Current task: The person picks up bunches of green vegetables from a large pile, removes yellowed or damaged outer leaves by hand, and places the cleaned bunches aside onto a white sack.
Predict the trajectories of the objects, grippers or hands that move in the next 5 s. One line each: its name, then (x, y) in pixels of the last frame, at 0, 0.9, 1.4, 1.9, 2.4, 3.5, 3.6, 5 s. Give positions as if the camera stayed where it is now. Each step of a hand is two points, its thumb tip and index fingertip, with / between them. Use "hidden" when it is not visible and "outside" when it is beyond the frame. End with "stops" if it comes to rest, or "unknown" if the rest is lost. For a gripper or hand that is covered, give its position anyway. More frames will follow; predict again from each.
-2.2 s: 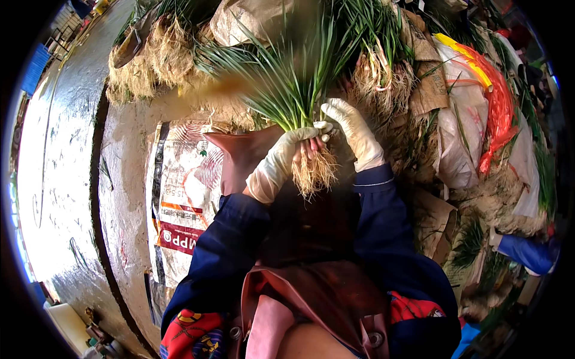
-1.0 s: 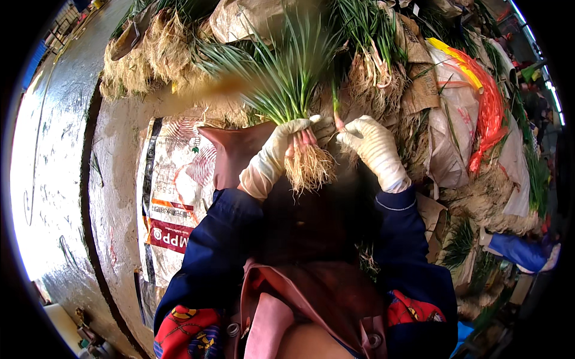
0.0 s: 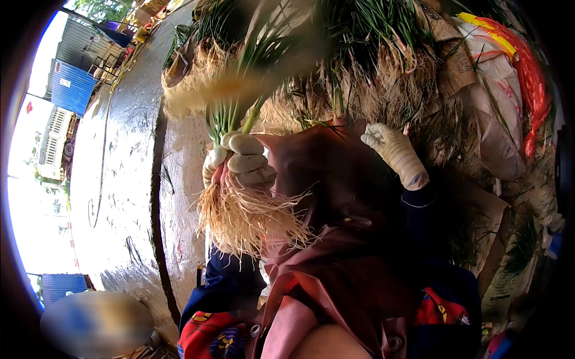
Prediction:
bunch of green onions: (235, 130) (176, 212) (213, 218) (234, 233) (235, 202) stops
red plastic tie string: hidden hidden hidden (256, 193) (263, 223) (256, 217) (254, 214) hidden
left hand: (223, 169)/(235, 154) (195, 205)/(201, 191) (229, 214)/(230, 209) (253, 228)/(253, 227) (254, 198)/(259, 191) (258, 230)/(246, 227) (259, 226)/(244, 223) (397, 72)/(390, 73)
right hand: (365, 137)/(368, 131) (192, 178)/(197, 183) (239, 207)/(241, 203) (266, 172)/(261, 171) (258, 188)/(265, 188) (257, 159)/(256, 152) (256, 155)/(256, 149) (469, 213)/(464, 217)

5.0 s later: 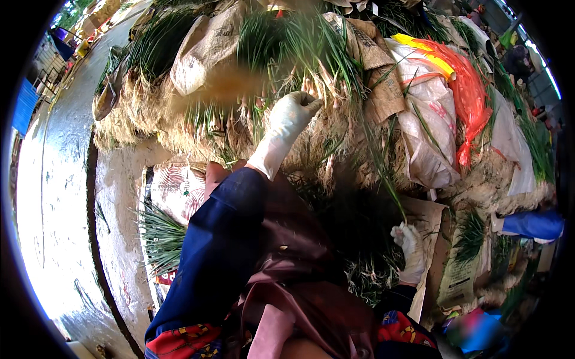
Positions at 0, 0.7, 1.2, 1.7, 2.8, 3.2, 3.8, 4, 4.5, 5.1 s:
bunch of green onions: hidden hidden hidden hidden (291, 160) (211, 121) (279, 144) (281, 151) (275, 151) (263, 109)
left hand: (322, 104)/(314, 105) (298, 115)/(294, 111) (312, 115)/(310, 115) (331, 138)/(325, 138) (286, 199)/(299, 197) (225, 126)/(243, 127) (291, 154)/(303, 150) (292, 164)/(303, 159) (265, 162)/(288, 151) (272, 116)/(289, 114)
right hand: (403, 228)/(399, 231) (312, 79)/(316, 71) (386, 232)/(387, 229) (342, 136)/(349, 131) (315, 153)/(316, 157) (321, 66)/(333, 66) (292, 131)/(283, 136) (301, 130)/(298, 133) (291, 123)/(291, 122) (338, 64)/(354, 70)

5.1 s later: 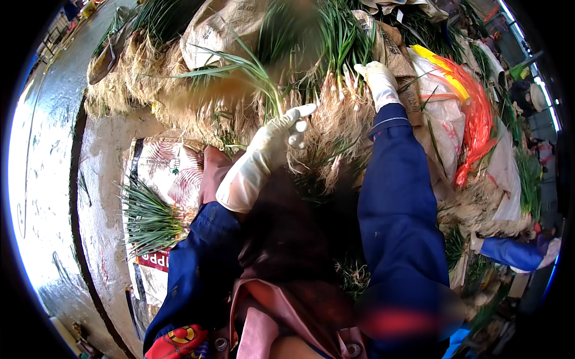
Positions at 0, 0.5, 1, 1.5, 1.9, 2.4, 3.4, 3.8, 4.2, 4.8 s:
bunch of green onions: (277, 99) (293, 100) (259, 101) (276, 39) (276, 60) (271, 106) (286, 97) (241, 127) (268, 107) (273, 123)
left hand: (285, 108)/(304, 108) (315, 119)/(320, 124) (260, 115)/(275, 121) (299, 56)/(297, 55) (297, 72)/(300, 75) (278, 129)/(285, 129) (294, 111)/(303, 112) (247, 149)/(268, 148) (290, 115)/(300, 115) (291, 138)/(297, 136)
right hand: (353, 61)/(368, 70) (317, 96)/(314, 98) (348, 70)/(353, 67) (389, 176)/(391, 170) (349, 112)/(333, 116) (297, 104)/(294, 109) (301, 92)/(305, 97) (338, 144)/(344, 146) (318, 124)/(329, 122) (303, 130)/(303, 126)

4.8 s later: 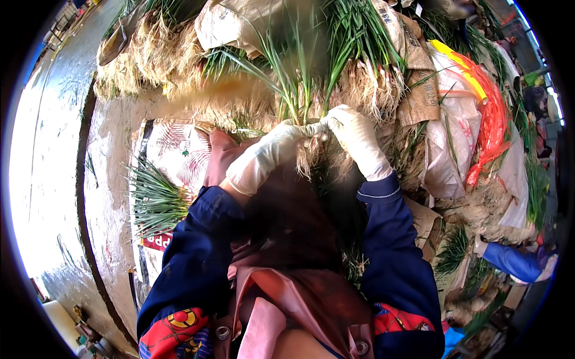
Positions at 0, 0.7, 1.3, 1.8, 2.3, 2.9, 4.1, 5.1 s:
bunch of green onions: (298, 106) (305, 98) (309, 106) (302, 104) (298, 108) (295, 107) (297, 60) (289, 116)
left hand: (316, 122)/(322, 122) (326, 111)/(330, 111) (326, 127)/(333, 121) (320, 122)/(333, 129) (314, 124)/(319, 123) (314, 128)/(315, 121) (314, 70)/(330, 70) (293, 135)/(304, 138)
right hand: (328, 116)/(328, 113) (332, 120)/(340, 113) (344, 91)/(333, 90) (330, 104)/(326, 105) (332, 129)/(340, 129) (314, 101)/(312, 102) (374, 86)/(386, 87) (338, 164)/(342, 166)

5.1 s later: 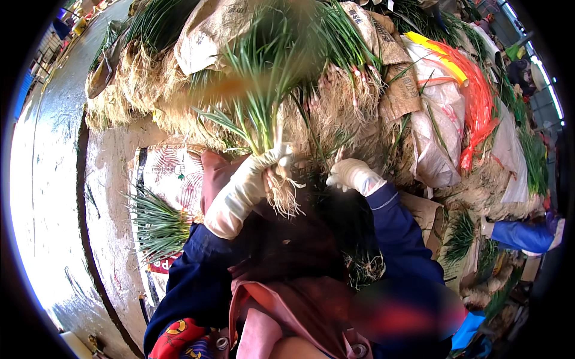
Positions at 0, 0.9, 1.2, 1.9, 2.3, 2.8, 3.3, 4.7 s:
bunch of green onions: (265, 130) (289, 112) (255, 83) (266, 72) (283, 96) (285, 109) (275, 105) (291, 109)
left hand: (271, 148)/(283, 149) (307, 130)/(316, 131) (267, 97)/(280, 87) (283, 84)/(294, 77) (299, 107)/(308, 107) (300, 127)/(306, 125) (273, 127)/(283, 126) (305, 133)/(310, 130)
right hand: (324, 169)/(329, 170) (323, 109)/(318, 113) (329, 154)/(341, 154) (327, 71)/(341, 69) (310, 105)/(319, 109) (313, 98)/(316, 100) (314, 115)/(312, 117) (322, 114)/(326, 111)

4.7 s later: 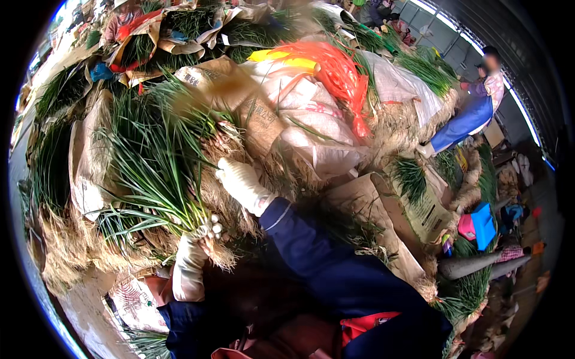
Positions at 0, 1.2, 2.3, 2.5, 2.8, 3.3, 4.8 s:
bunch of green onions: (184, 206) (189, 195) (199, 201) (191, 205) (190, 205) (183, 201) (163, 201)
left hand: (206, 219)/(210, 213) (211, 199)/(216, 211) (222, 215)/(230, 209) (215, 218)/(222, 211) (216, 214)/(222, 212) (207, 210)/(213, 200) (195, 215)/(192, 191)
right hand: (215, 189)/(217, 184) (219, 202)/(219, 196) (214, 187)/(214, 196) (210, 189)/(208, 199) (215, 175)/(216, 183) (247, 171)/(252, 167) (222, 145)/(233, 140)

